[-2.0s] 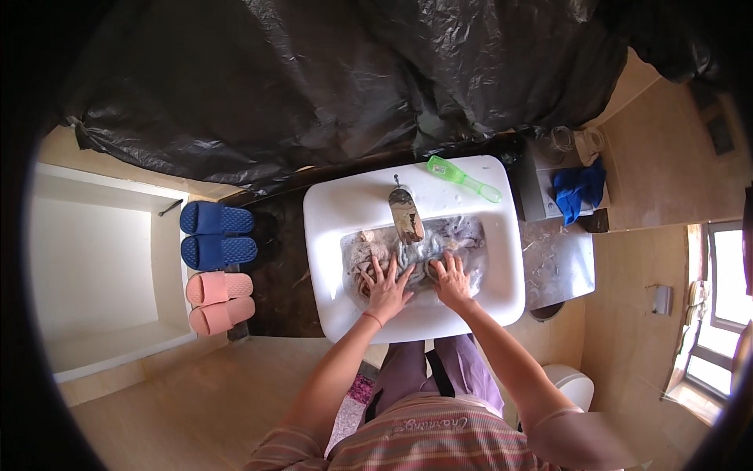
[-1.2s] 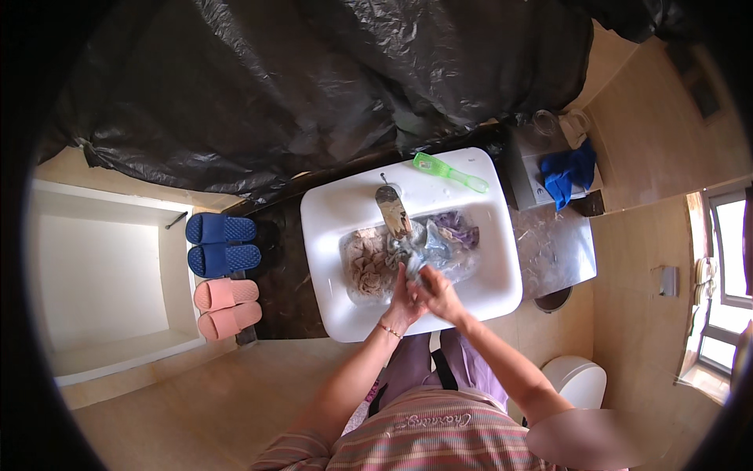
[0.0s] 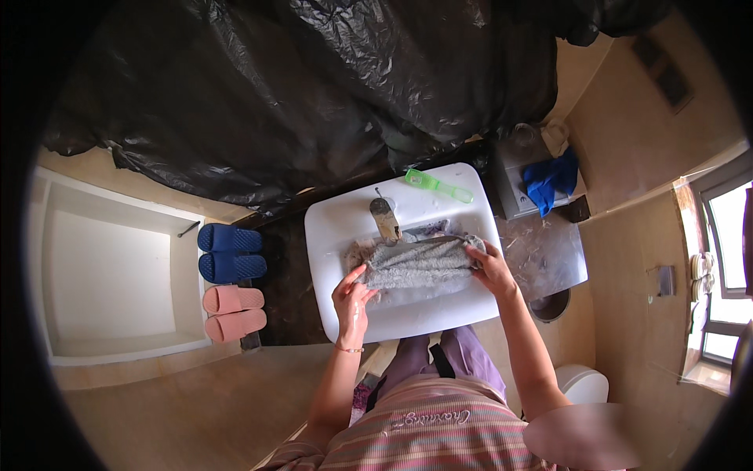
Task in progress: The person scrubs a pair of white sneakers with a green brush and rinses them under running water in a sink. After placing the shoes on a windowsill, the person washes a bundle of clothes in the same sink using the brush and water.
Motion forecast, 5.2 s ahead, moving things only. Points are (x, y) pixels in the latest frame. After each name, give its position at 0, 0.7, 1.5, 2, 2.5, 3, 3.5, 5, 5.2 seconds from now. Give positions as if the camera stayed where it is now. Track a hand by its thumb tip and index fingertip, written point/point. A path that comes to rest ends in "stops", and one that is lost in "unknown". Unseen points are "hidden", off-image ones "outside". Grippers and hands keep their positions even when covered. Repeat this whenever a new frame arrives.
gray towel: (419, 261) (410, 261) (421, 261) (420, 266) (438, 271) (442, 277) (443, 276) (437, 278) (434, 277)
green scrub brush: (437, 185) (437, 185) (433, 183) (446, 241) (506, 220) (472, 317) (507, 305) (446, 316) (491, 291)
left hand: (367, 283)/(366, 266) (389, 249)/(392, 240) (414, 291)/(419, 292) (405, 288)/(413, 288) (444, 323)/(447, 317) (432, 338)/(449, 337) (437, 342)/(440, 330) (416, 334)/(419, 317) (419, 333)/(420, 312)
right hand: (470, 242)/(464, 240) (438, 265)/(443, 246) (448, 197)/(446, 182) (458, 262)/(454, 245) (513, 243)/(513, 239) (483, 336)/(479, 319) (514, 321)/(514, 305) (473, 323)/(465, 308) (503, 304)/(498, 289)

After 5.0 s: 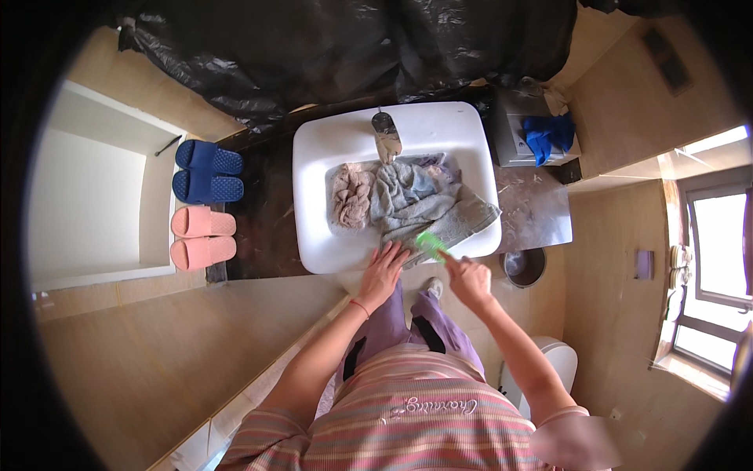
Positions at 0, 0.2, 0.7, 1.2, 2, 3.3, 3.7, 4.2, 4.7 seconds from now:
gray towel: (426, 210) (423, 209) (421, 209) (422, 206) (419, 205) (403, 203) (401, 213) stops
green scrub brush: (434, 248) (482, 229) (467, 231) (430, 255) (482, 215) (502, 169) (454, 220) (434, 251) (437, 253)
left hand: (398, 268)/(404, 249) (401, 268)/(405, 245) (404, 265)/(416, 250) (403, 263)/(413, 256) (411, 255)/(406, 236) (343, 245)/(351, 235) (380, 283)/(388, 255) (386, 283)/(399, 257) (383, 285)/(395, 259)
right hand: (459, 263)/(451, 246) (490, 248)/(486, 232) (475, 254)/(471, 240) (447, 271)/(439, 252) (464, 245)/(471, 244) (506, 200)/(507, 200) (458, 244)/(462, 223) (456, 269)/(452, 253) (451, 269)/(448, 260)

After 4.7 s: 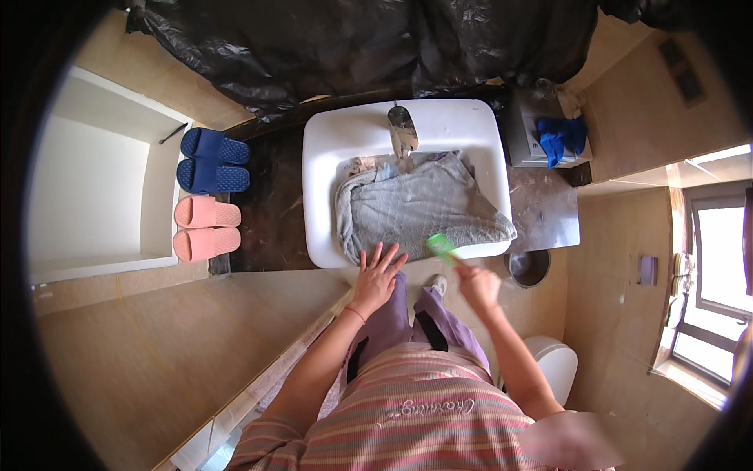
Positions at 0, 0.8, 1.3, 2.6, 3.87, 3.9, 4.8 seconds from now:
green scrub brush: (446, 251) (458, 250) (486, 242) (483, 242) (452, 254) (480, 240) (478, 228)
left hand: (391, 281)/(404, 256) (423, 277)/(429, 245) (393, 281)/(413, 260) (412, 280)/(430, 251) (404, 281)/(424, 253) (404, 281)/(424, 253) (432, 279)/(445, 253)
right hand: (460, 268)/(457, 258) (466, 272)/(465, 256) (486, 261)/(487, 245) (484, 265)/(485, 249) (467, 274)/(467, 259) (479, 268)/(480, 253) (480, 244)/(482, 232)

